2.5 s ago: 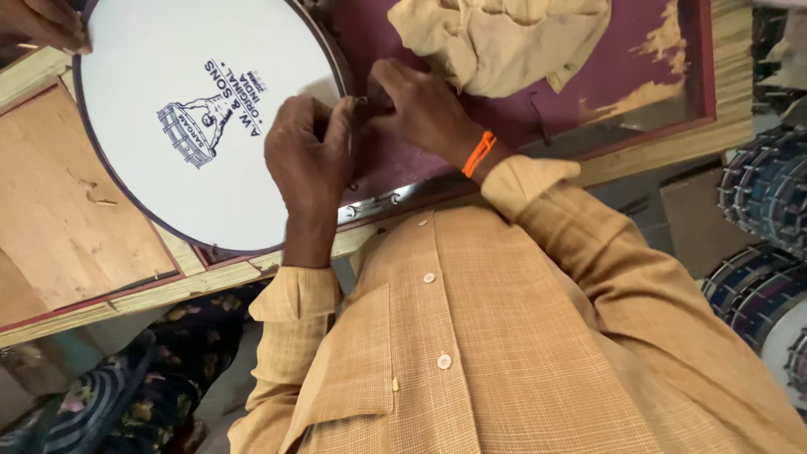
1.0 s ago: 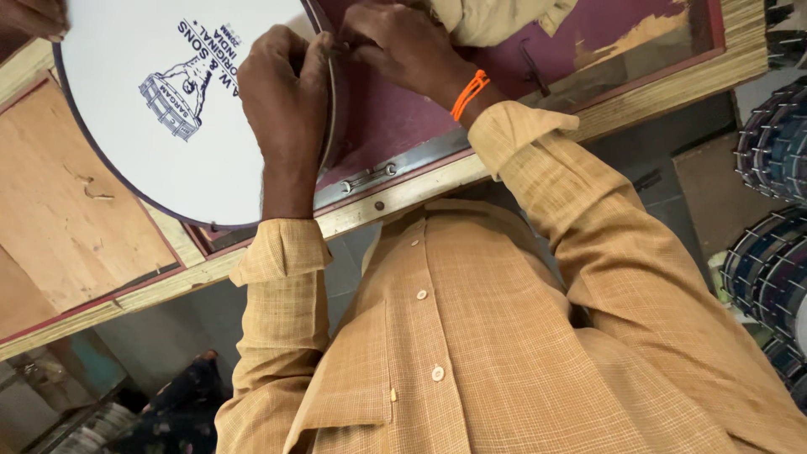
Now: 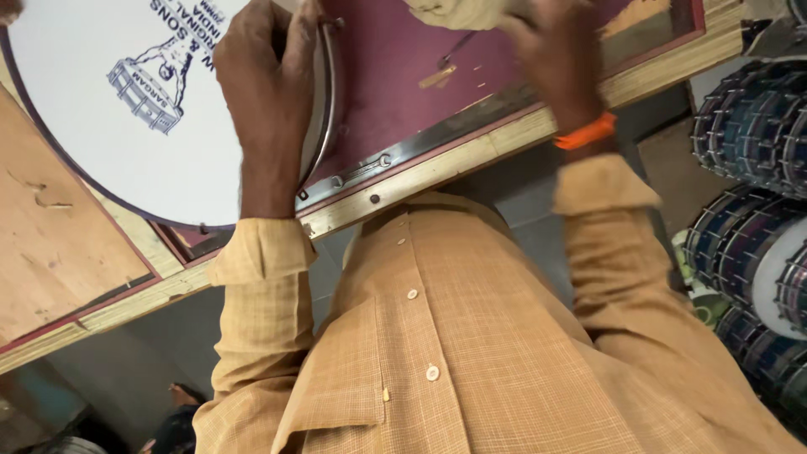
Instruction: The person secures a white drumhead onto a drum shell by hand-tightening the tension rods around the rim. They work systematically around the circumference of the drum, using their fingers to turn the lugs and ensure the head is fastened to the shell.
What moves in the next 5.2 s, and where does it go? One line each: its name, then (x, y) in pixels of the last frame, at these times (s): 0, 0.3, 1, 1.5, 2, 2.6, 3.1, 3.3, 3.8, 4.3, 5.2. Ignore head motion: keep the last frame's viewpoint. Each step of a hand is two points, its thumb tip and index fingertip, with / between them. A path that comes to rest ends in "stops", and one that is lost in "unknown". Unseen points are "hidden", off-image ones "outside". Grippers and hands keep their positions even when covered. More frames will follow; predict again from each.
drum with white printed head: (166, 78) (161, 96) (161, 150) (168, 165) (170, 165) (172, 162) (168, 160) (171, 158) (166, 161) (171, 156) (175, 152)
metal hooked tension rod: (512, 50) (506, 51) (484, 63) (444, 137) (365, 135) (363, 124) (352, 132) (352, 129) (350, 125) stops
left hand: (304, 12)/(282, 47) (242, 89)/(232, 126) (303, 185)/(288, 182) (306, 186)/(292, 183) (306, 188)/(291, 185) (308, 187)/(292, 187) (315, 166)/(300, 168) (319, 166)/(305, 168) (333, 151)/(302, 163) (331, 139)/(306, 155) (333, 135)/(307, 154)
right hand: (494, 31)/(493, 15) (500, 62)/(508, 32) (466, 82)/(480, 69) (418, 148)/(425, 151) (366, 161)/(367, 155) (365, 141)/(360, 131) (341, 138)/(343, 133) (338, 138)/(347, 134) (347, 138)/(347, 136) (344, 134)/(363, 122) (351, 133)/(355, 119)

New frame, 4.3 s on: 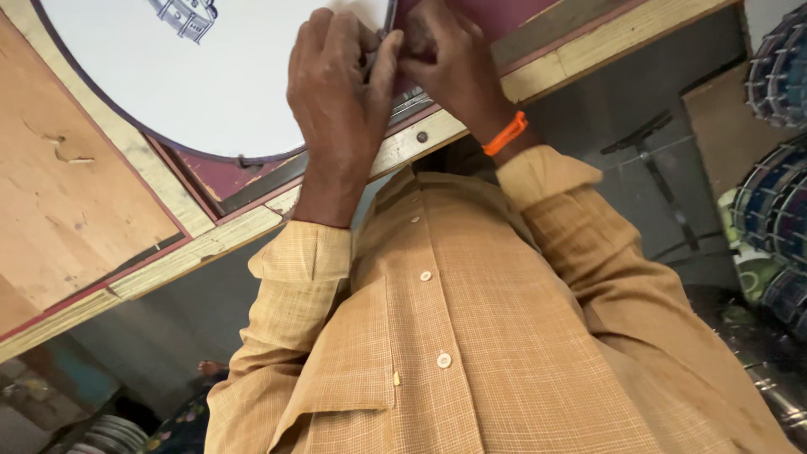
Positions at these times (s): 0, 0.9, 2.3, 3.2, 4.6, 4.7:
drum with white printed head: (212, 48) (216, 42) (220, 55) (266, 68) (256, 51) (256, 49)
metal hooked tension rod: (401, 45) (400, 45) (406, 6) hidden hidden hidden
left hand: (394, 35)/(364, 55) (395, 31)/(365, 54) (290, 145)/(263, 143) (329, 131)/(313, 121) (379, 68)/(373, 53) (380, 69)/(374, 53)
right hand: (395, 51)/(418, 31) (405, 47)/(410, 27) (535, 11)/(535, 2) outside (443, 17)/(454, 11) (448, 13)/(453, 8)

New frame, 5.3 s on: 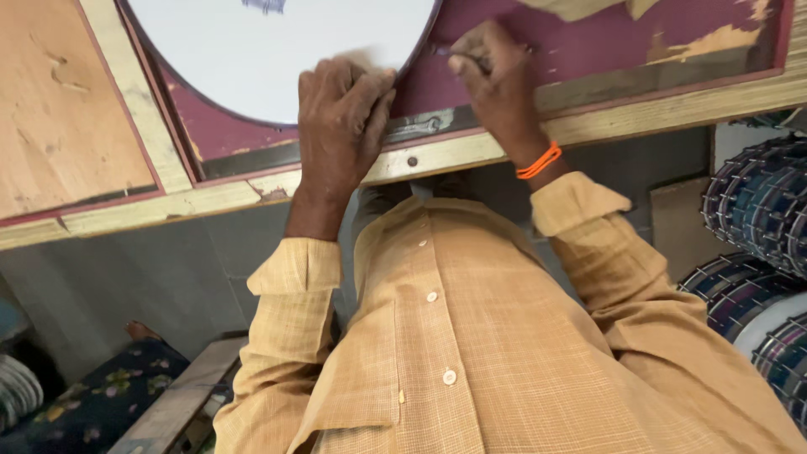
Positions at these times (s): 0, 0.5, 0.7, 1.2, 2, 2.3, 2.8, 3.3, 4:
drum with white printed head: (280, 35) outside outside outside outside outside outside outside outside
metal hooked tension rod: (449, 52) (443, 55) (441, 43) (440, 35) (436, 18) (433, 35) (440, 38) (437, 54) hidden
left hand: (391, 92)/(390, 78) (393, 92)/(394, 76) (396, 89)/(395, 71) (395, 90)/(393, 70) (435, 35)/(434, 19) (439, 27)/(426, 15) (430, 37)/(423, 10) (436, 30)/(412, 49) (434, 34)/(408, 54)
right hand: (452, 54)/(459, 49) (434, 65)/(440, 57) (440, 41)/(456, 18) (442, 46)/(433, 41) (434, 25)/(448, 8) (435, 63)/(451, 38) (439, 45)/(452, 30) (432, 52)/(451, 40) (439, 42)/(443, 27)

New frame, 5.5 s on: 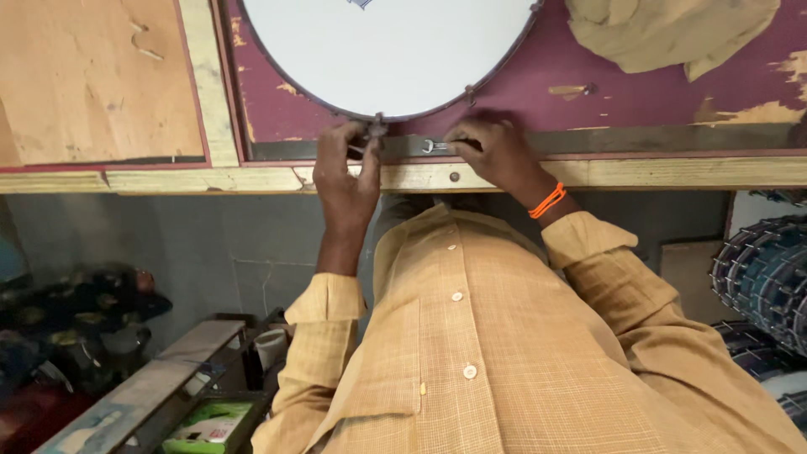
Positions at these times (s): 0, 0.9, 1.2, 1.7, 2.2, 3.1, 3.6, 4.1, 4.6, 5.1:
drum with white printed head: (388, 28) (390, 10) (385, 8) outside outside outside outside outside outside outside
gray knotted rope strap: (371, 131) (366, 128) (343, 120) (330, 119) (321, 111) (330, 103) (326, 101) (271, 72) (506, 78) (499, 106)
left hand: (374, 141)/(362, 134) (404, 162)/(398, 138) (368, 135)/(368, 133) (354, 125)/(345, 135) (351, 128)/(340, 126) (351, 121)/(340, 135) (348, 121)/(339, 130) (259, 83)/(253, 71) (478, 101)/(479, 82) (483, 95)/(483, 83)
right hand: (447, 146)/(450, 139) (406, 132)/(390, 119) (376, 122)/(347, 110) (352, 122)/(326, 100) (347, 120)/(323, 100) (345, 123)/(316, 100) (341, 124)/(313, 97) unknown

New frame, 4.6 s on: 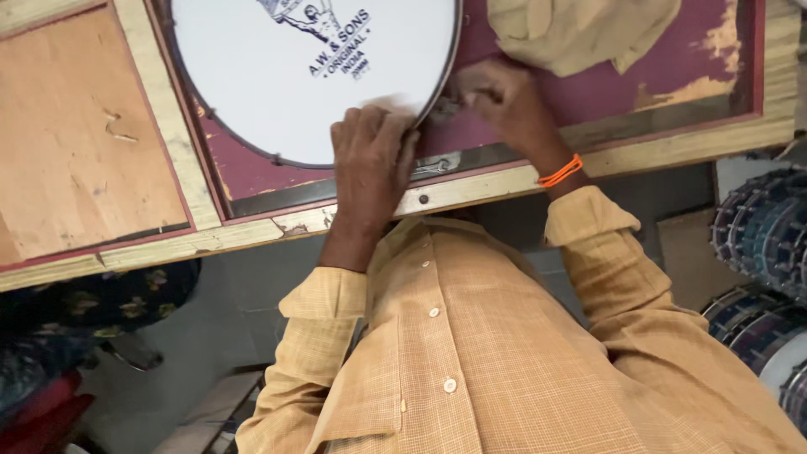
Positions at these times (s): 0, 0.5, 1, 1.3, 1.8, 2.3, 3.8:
gray knotted rope strap: (446, 103) (446, 129) (478, 89) (475, 81) (451, 121) (455, 123) (460, 114)
left hand: (416, 133)/(412, 117) (420, 126)/(416, 117) (421, 123)/(417, 116) (417, 124)/(412, 117) (418, 129)/(412, 122) (429, 133)/(431, 107) (434, 126)/(407, 128)
right hand: (469, 95)/(461, 71) (455, 146)/(465, 132) (505, 66)/(507, 60) (522, 54)/(523, 47) (463, 144)/(469, 97) (433, 129)/(445, 115) (429, 124)/(445, 114)

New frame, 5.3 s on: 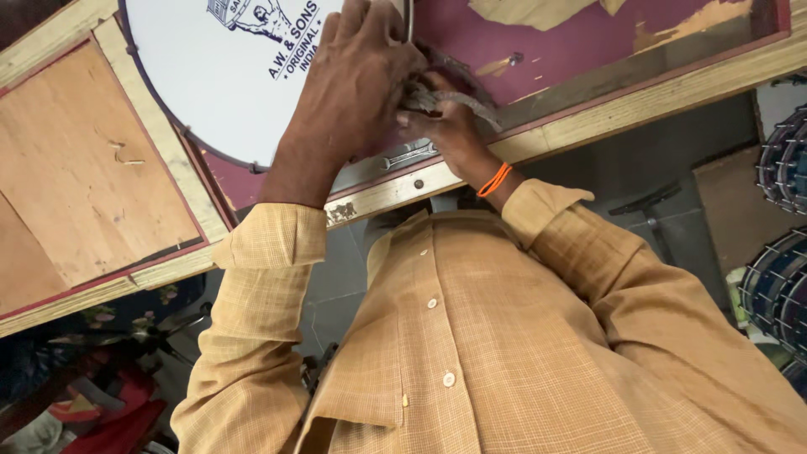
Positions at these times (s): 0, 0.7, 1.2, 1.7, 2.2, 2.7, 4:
drum with white printed head: (265, 55) (266, 49) (265, 43) (265, 33) (270, 28) (273, 12) (270, 30)
gray knotted rope strap: (448, 98) (453, 100) (458, 92) (461, 97) (458, 98) (460, 109) (429, 78)
left hand: (407, 86)/(412, 68) (415, 87)/(405, 84) (414, 71)/(415, 60) (417, 60)/(413, 57) (411, 74)/(394, 62) (404, 81)/(394, 82) (405, 60)/(385, 67)
right hand: (407, 117)/(411, 88) (411, 111)/(415, 112) (416, 104)/(417, 97) (418, 85)/(428, 79) (416, 90)/(427, 83) (416, 89)/(427, 86) (415, 78)/(425, 68)

